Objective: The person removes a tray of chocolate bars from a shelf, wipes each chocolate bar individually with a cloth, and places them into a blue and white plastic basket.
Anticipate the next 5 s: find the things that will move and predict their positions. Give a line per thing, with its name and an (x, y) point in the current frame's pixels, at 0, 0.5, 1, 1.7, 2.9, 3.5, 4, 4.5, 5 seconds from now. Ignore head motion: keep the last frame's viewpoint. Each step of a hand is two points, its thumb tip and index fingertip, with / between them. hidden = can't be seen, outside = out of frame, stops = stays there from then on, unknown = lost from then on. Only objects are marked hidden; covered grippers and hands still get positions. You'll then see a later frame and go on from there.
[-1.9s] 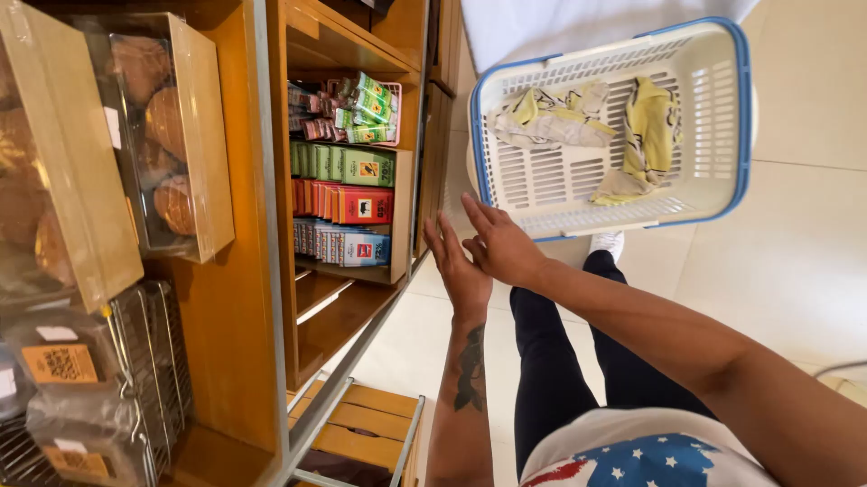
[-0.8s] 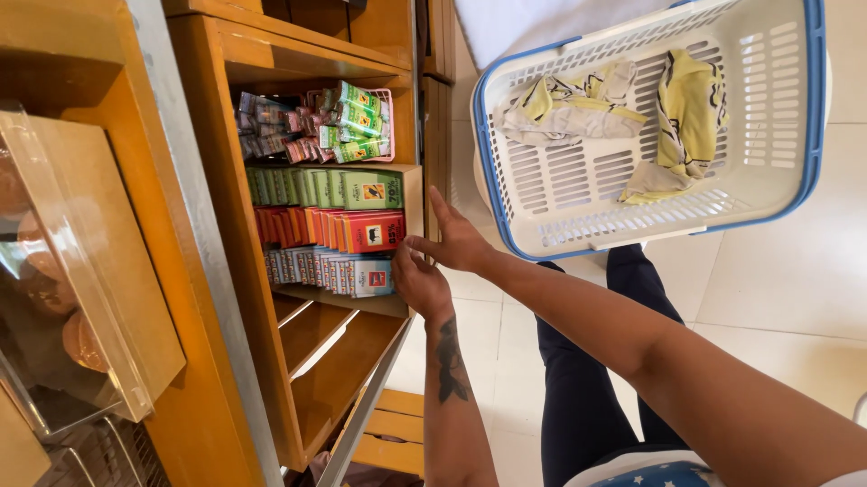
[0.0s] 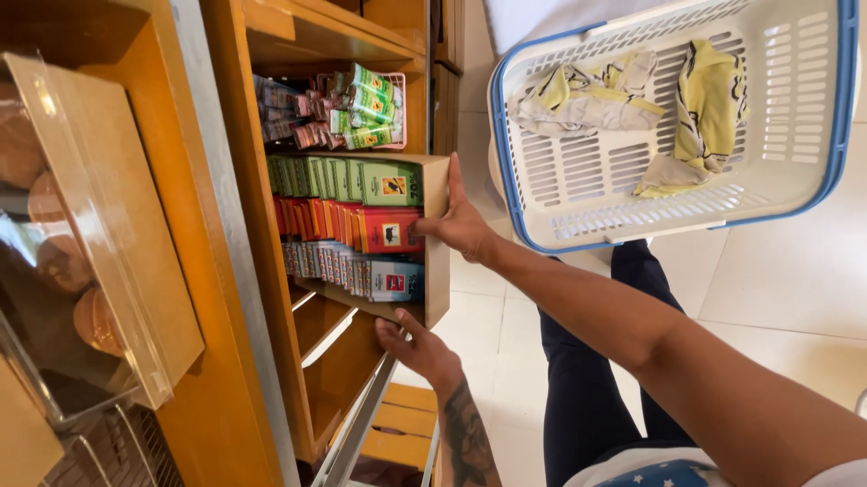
cardboard tray of chocolate bars: (363, 233) (375, 229) (391, 236) (476, 246) (745, 99) (723, 105) (733, 99) stops
yellow and white patterned cloth: (585, 99) (585, 99) (585, 99) (585, 99) (585, 99) (585, 99) (585, 99) (559, 125) (716, 210)
blue chocolate bar: (397, 281) (409, 279) (428, 288) (514, 321) (680, 188) (661, 197) (673, 187) stops
left hand: (399, 306)/(381, 320) (398, 295)/(399, 283) (423, 318)/(417, 294) (491, 357)/(480, 319) (651, 220)/(609, 152) (668, 203)/(608, 149) (581, 141)/(577, 120) (550, 163)/(551, 167) (658, 239)/(663, 248)
right hand: (402, 227)/(452, 152) (411, 221)/(448, 132) (449, 232)/(475, 136) (607, 291)/(649, 182) (807, 217)/outside (813, 200)/(844, 180) (729, 172)/(727, 135) (700, 157)/(691, 130) (680, 198)/(646, 189)

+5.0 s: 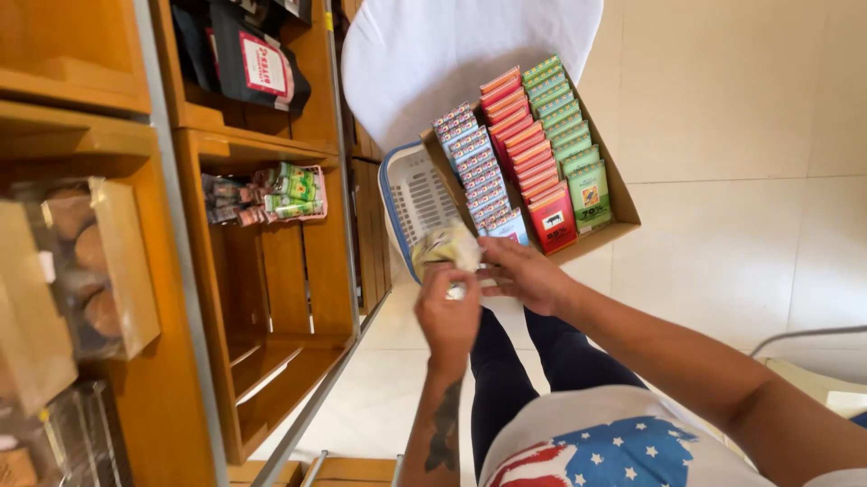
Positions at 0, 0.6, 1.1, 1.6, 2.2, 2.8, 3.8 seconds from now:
yellow and white patterned cloth: (446, 250) (616, 242) (630, 255) (656, 258) (535, 359) (525, 368) (591, 401)
blue chocolate bar: (508, 231) (508, 231) (498, 237) (506, 239) (477, 300) (440, 266) (503, 329)
left hand: (470, 274)/(469, 278) (475, 254)/(472, 233) (484, 239)/(472, 221) (485, 242)/(472, 226) (429, 264)/(482, 239) (382, 262)/(427, 234) (472, 268)/(522, 249)
right hand: (487, 244)/(477, 241) (582, 216)/(596, 183) (587, 228)/(593, 207) (592, 231)/(593, 195) (525, 314)/(490, 275) (548, 327)/(510, 302) (551, 264)/(512, 260)

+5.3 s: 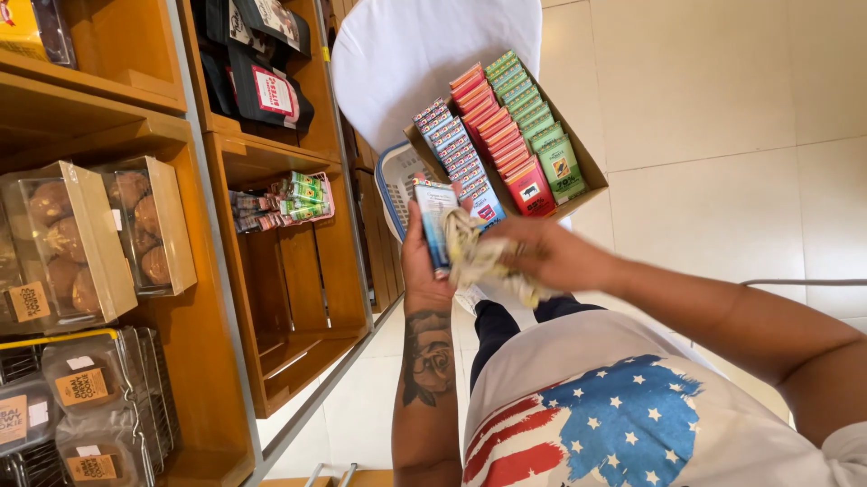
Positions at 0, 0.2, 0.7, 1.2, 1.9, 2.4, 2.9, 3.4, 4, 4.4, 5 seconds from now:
yellow and white patterned cloth: (484, 257) (519, 191) (494, 214) (470, 189) (458, 195) (475, 214) (459, 213) (494, 184) (486, 206) (484, 209) (490, 206)
blue chocolate bar: (438, 226) (453, 221) (453, 219) (471, 235) (475, 248) (444, 215) (441, 220) (411, 226) (442, 215) (441, 224) (435, 211)
left hand: (407, 200)/(421, 178) (439, 215)/(408, 188) (438, 216)/(429, 204) (451, 226)/(440, 208) (459, 236)/(444, 219) (427, 224)/(421, 205) (413, 229)/(420, 216) (398, 222)/(387, 213) (429, 214)/(426, 209) (431, 222)/(422, 217) (470, 217)/(462, 204)
right hand: (507, 259)/(482, 248) (533, 168)/(519, 161) (482, 235)/(489, 198) (486, 213)/(467, 182) (479, 221)/(442, 200) (501, 233)/(467, 215) (482, 235)/(446, 217) (491, 189)/(485, 175) (486, 214)/(483, 198) (485, 213)/(483, 198) (491, 207)/(488, 194)

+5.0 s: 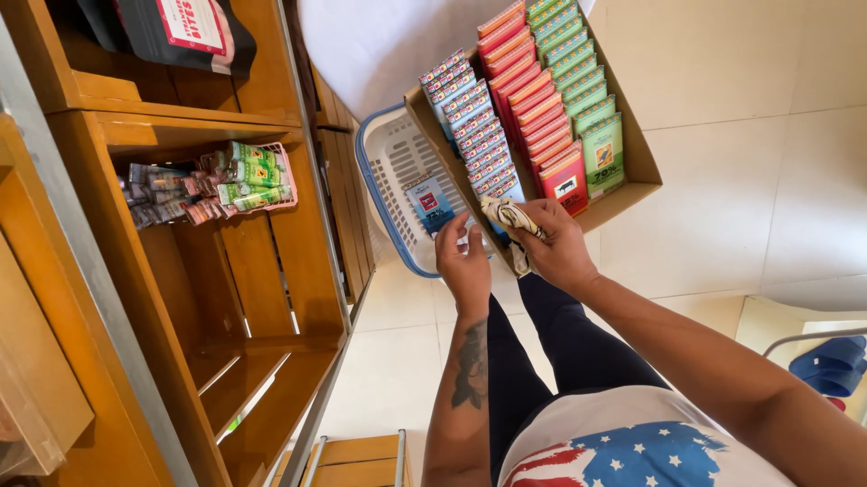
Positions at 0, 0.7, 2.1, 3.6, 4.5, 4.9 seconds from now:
yellow and white patterned cloth: (512, 226) (618, 138) (559, 205) (512, 339) (500, 335) (492, 336)
blue chocolate bar: (504, 199) (504, 199) (511, 199) (466, 299) (489, 343) (494, 348)
left hand: (478, 229)/(469, 213) (478, 204)/(446, 183) (522, 221)/(506, 200) (403, 284)/(443, 237) (406, 311)/(471, 241) (417, 298)/(482, 262)
right hand: (512, 227)/(510, 210) (613, 147)/(629, 134) (549, 205)/(551, 190) (541, 338)/(505, 346) (530, 344)/(506, 330) (527, 346)/(496, 334)

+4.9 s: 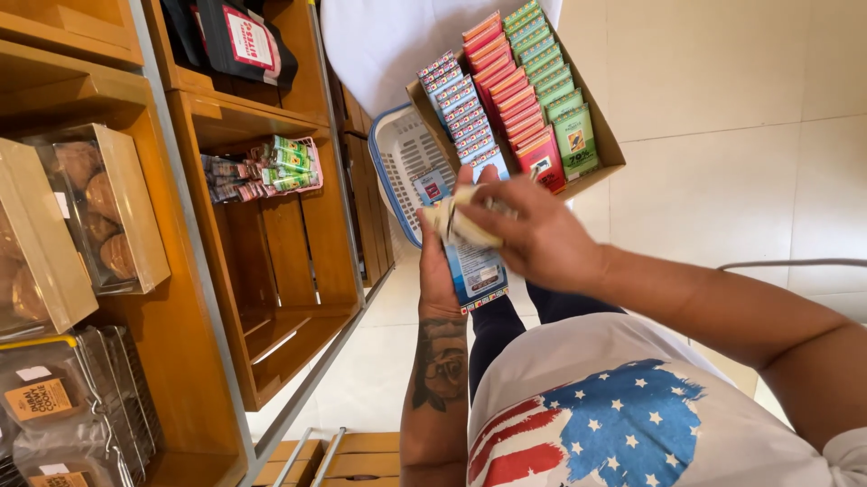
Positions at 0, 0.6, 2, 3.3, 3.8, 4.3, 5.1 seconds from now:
yellow and white patterned cloth: (461, 219) (467, 249) (461, 215) (469, 222) (485, 205) (508, 196) (530, 178)
blue chocolate bar: (473, 257) (450, 249) (487, 259) (435, 207) (440, 200) (429, 191) (429, 191)
left hand: (411, 209)/(462, 185) (391, 212)/(439, 168) (476, 240)/(456, 208) (433, 217)/(421, 209) (434, 208)/(424, 200) (442, 200)/(426, 191) (487, 188)/(477, 168)
right hand: (488, 230)/(462, 215) (490, 259)/(463, 251) (477, 226)/(452, 216) (474, 229)/(470, 214) (486, 210)/(480, 198) (502, 196)/(505, 189) (527, 183)/(528, 168)

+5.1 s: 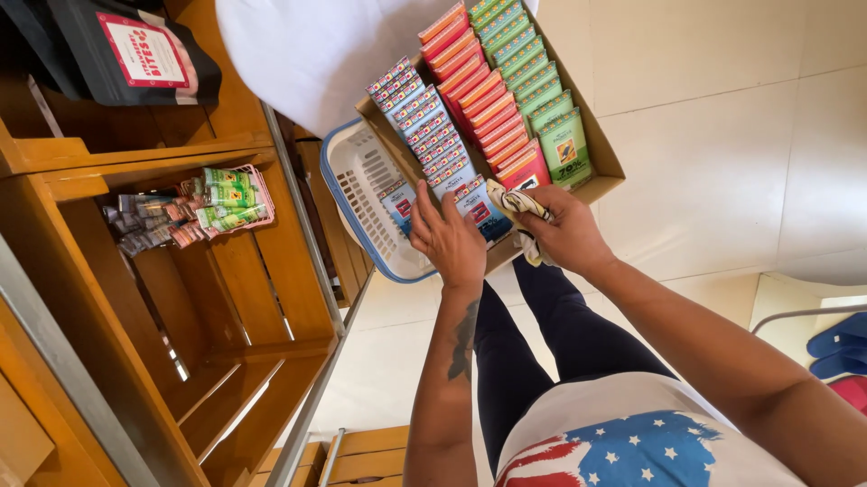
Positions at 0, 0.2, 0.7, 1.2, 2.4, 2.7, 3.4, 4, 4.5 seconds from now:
yellow and white patterned cloth: (519, 214) (525, 211) (551, 191) (487, 281) (471, 344) (468, 355) (455, 342) (460, 329) (460, 310)
blue chocolate bar: (480, 211) (480, 212) (481, 231) (478, 290) (453, 335) (455, 325) (454, 326) (431, 340) (442, 309)
left hand: (469, 216)/(455, 196) (471, 218)/(455, 199) (462, 233)/(444, 213) (415, 253)/(454, 220) (393, 290)/(454, 244) (392, 277)/(467, 236) (396, 291)/(452, 260) (370, 295)/(419, 247) (410, 273)/(436, 255)
right hand: (516, 219)/(516, 201) (522, 216)/(523, 199) (551, 173)/(558, 151) (521, 284)/(488, 278) (498, 350)/(470, 331) (478, 375)/(449, 369) (474, 358)/(453, 336) (482, 340)/(454, 329) (466, 323)/(454, 298)

